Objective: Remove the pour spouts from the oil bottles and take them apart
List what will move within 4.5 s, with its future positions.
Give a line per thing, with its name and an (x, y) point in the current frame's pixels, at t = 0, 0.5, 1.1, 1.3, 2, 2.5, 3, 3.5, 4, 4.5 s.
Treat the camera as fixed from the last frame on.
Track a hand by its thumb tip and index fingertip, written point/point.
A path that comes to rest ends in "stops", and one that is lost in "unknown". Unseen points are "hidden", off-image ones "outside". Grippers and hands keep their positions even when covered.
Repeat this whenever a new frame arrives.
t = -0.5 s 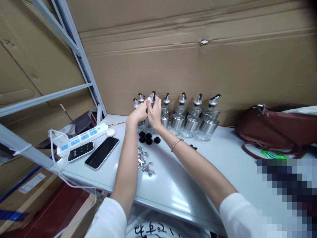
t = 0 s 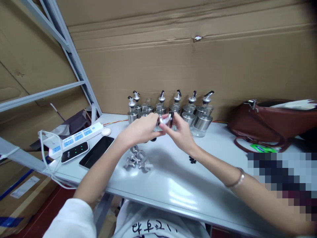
silver pour spout: (166, 121) (165, 151) (168, 161) (166, 160) (162, 153) (163, 153) (165, 157) (168, 151) (169, 149) (169, 147)
black spout lever: (171, 118) (171, 147) (173, 154) (180, 152) (190, 141) (189, 144) stops
black ribbed stopper: hidden hidden hidden hidden hidden hidden (167, 164) (165, 156) (164, 152) (164, 149)
left hand: (163, 132)/(159, 124) (168, 155)/(165, 151) (171, 166)/(161, 164) (169, 161)/(162, 159) (173, 164)/(156, 158) (171, 163)/(157, 158) (168, 169)/(159, 163) (174, 170)/(162, 155) (174, 159)/(164, 151) (172, 153)/(165, 147)
right hand: (159, 123)/(162, 121) (168, 154)/(170, 154) (173, 162)/(169, 152) (181, 155)/(175, 155) (192, 137)/(192, 142) (189, 136)/(189, 140) (169, 150)/(159, 147) (173, 148)/(170, 147) (176, 145)/(172, 147) (177, 145)/(175, 148)

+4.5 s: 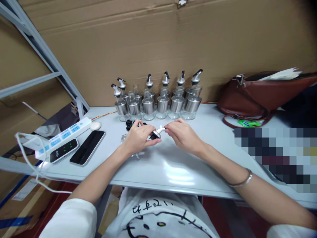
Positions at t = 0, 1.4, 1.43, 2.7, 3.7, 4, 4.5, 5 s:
silver pour spout: (158, 133) (159, 132) (159, 132) (152, 124) (153, 125) stops
small black spout cap: hidden (167, 129) (168, 128) (181, 131) (182, 138) (181, 142) (183, 145) (183, 145)
black ribbed stopper: (154, 136) (155, 135) (155, 135) (149, 128) stops
left hand: (161, 138)/(154, 133) (159, 131)/(157, 137) (160, 132)/(158, 135) (155, 130)/(151, 122) (155, 131)/(152, 124) stops
right hand: (165, 130)/(164, 134) (167, 129)/(167, 133) (168, 128)/(168, 133) (182, 132)/(182, 134) (183, 137)/(181, 140) (186, 140)/(182, 143) (182, 139)/(177, 147) (190, 141)/(180, 146)

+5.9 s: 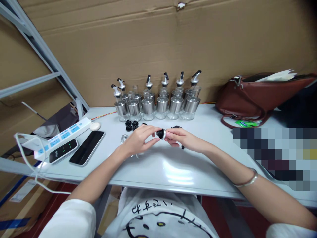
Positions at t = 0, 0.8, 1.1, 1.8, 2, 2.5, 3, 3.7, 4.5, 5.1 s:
silver pour spout: (164, 134) (158, 137) (160, 134) (161, 133) (162, 134) (161, 127) (166, 122) (160, 130) (147, 148) (139, 148)
black ribbed stopper: (160, 134) (155, 136) (155, 133) (156, 133) (157, 133) (156, 126) (142, 117) (142, 121) stops
left hand: (160, 139)/(162, 131) (152, 135)/(153, 138) (152, 131)/(152, 134) (152, 132)/(150, 135) (153, 132)/(152, 135) (147, 122)/(147, 123) (141, 119)/(140, 118) (139, 120)/(140, 119) (133, 123)/(134, 124) (129, 119)/(130, 120)
right hand: (165, 134)/(168, 142) (160, 138)/(162, 146) (163, 137)/(162, 139) (165, 133)/(163, 135) (166, 130)/(166, 139) (167, 126)/(169, 137) (170, 122)/(168, 121) (163, 130)/(167, 132) (155, 151)/(148, 141) (156, 149)/(147, 138)

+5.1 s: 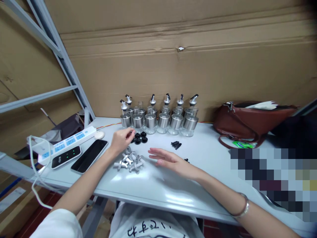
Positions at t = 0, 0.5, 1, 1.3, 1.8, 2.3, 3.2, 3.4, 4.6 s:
glass oil bottle with steel sleeve: (126, 121) (126, 121) (136, 124) (165, 153) (167, 160) (167, 159) (177, 181) (176, 172) (172, 170)
silver pour spout: (124, 106) (124, 106) (136, 101) (162, 128) (172, 140) (172, 141) (174, 145) (171, 136) (167, 131)
black spout lever: (122, 101) (123, 102) (138, 94) (162, 122) (175, 133) (175, 134) (172, 135) (169, 128) (167, 124)
left hand: (133, 131)/(134, 132) (127, 109)/(125, 107) (139, 109)/(137, 104) (167, 134)/(166, 128) (173, 146)/(173, 143) (173, 146)/(180, 143) (185, 165)/(179, 158) (189, 148)/(177, 146) (179, 129)/(174, 141)
right hand: (157, 162)/(149, 151) (161, 152)/(155, 147) (173, 136)/(169, 134) (161, 158)/(160, 136) (161, 165)/(158, 149) (163, 167)/(161, 157) (188, 185)/(164, 175) (182, 174)/(162, 169) (169, 168)/(161, 162)

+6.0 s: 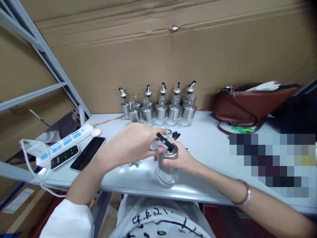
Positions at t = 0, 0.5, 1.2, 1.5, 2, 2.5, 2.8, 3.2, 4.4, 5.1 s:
glass oil bottle with steel sleeve: (168, 165) (154, 136) (122, 114) stops
silver pour spout: (158, 143) (135, 117) (114, 101) (115, 104) (109, 99) (163, 150) (165, 154) (165, 155) (165, 159) (168, 164)
black spout lever: (166, 141) (141, 114) (115, 100) (117, 103) (111, 95) (164, 143) (164, 145) (163, 146) (170, 153) (171, 155)
left hand: (161, 148)/(164, 138) (148, 120)/(147, 118) (120, 104)/(119, 102) (122, 107)/(120, 105) (124, 106)/(119, 102) (177, 161)/(169, 151) (168, 167)/(170, 161) (171, 166)/(172, 161) (174, 169)/(170, 170) (180, 185)/(176, 186)
right hand: (160, 164)/(159, 151) (179, 132)/(172, 124) (179, 123)/(175, 123) (177, 124)/(174, 124) (176, 124)/(174, 124) (165, 151)/(169, 144) (168, 149)/(164, 145) (171, 152)/(162, 148) (168, 160)/(168, 153) (169, 167)/(169, 152)

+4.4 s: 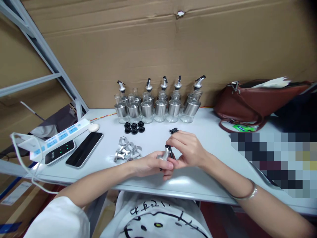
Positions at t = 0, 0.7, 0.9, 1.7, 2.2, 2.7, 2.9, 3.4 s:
silver pour spout: (165, 157) (168, 162) (165, 159) (166, 161) (167, 165) (167, 156) stops
black spout lever: (170, 151) (171, 153) (170, 157) (168, 157) (171, 151) (182, 135) (179, 136) (178, 135)
left hand: (174, 168)/(170, 168) (180, 185)/(175, 185) (174, 174)/(176, 176) (174, 182)/(162, 171) (178, 184)/(166, 177) (177, 169)/(165, 169) (178, 165)/(164, 168) (184, 173)/(168, 168)
right hand: (167, 159)/(168, 150) (169, 166)/(169, 150) (169, 165)/(167, 150) (171, 163)/(168, 153) (174, 145)/(173, 152) (184, 130)/(183, 135) (185, 131)/(180, 133) (186, 135)/(180, 136)

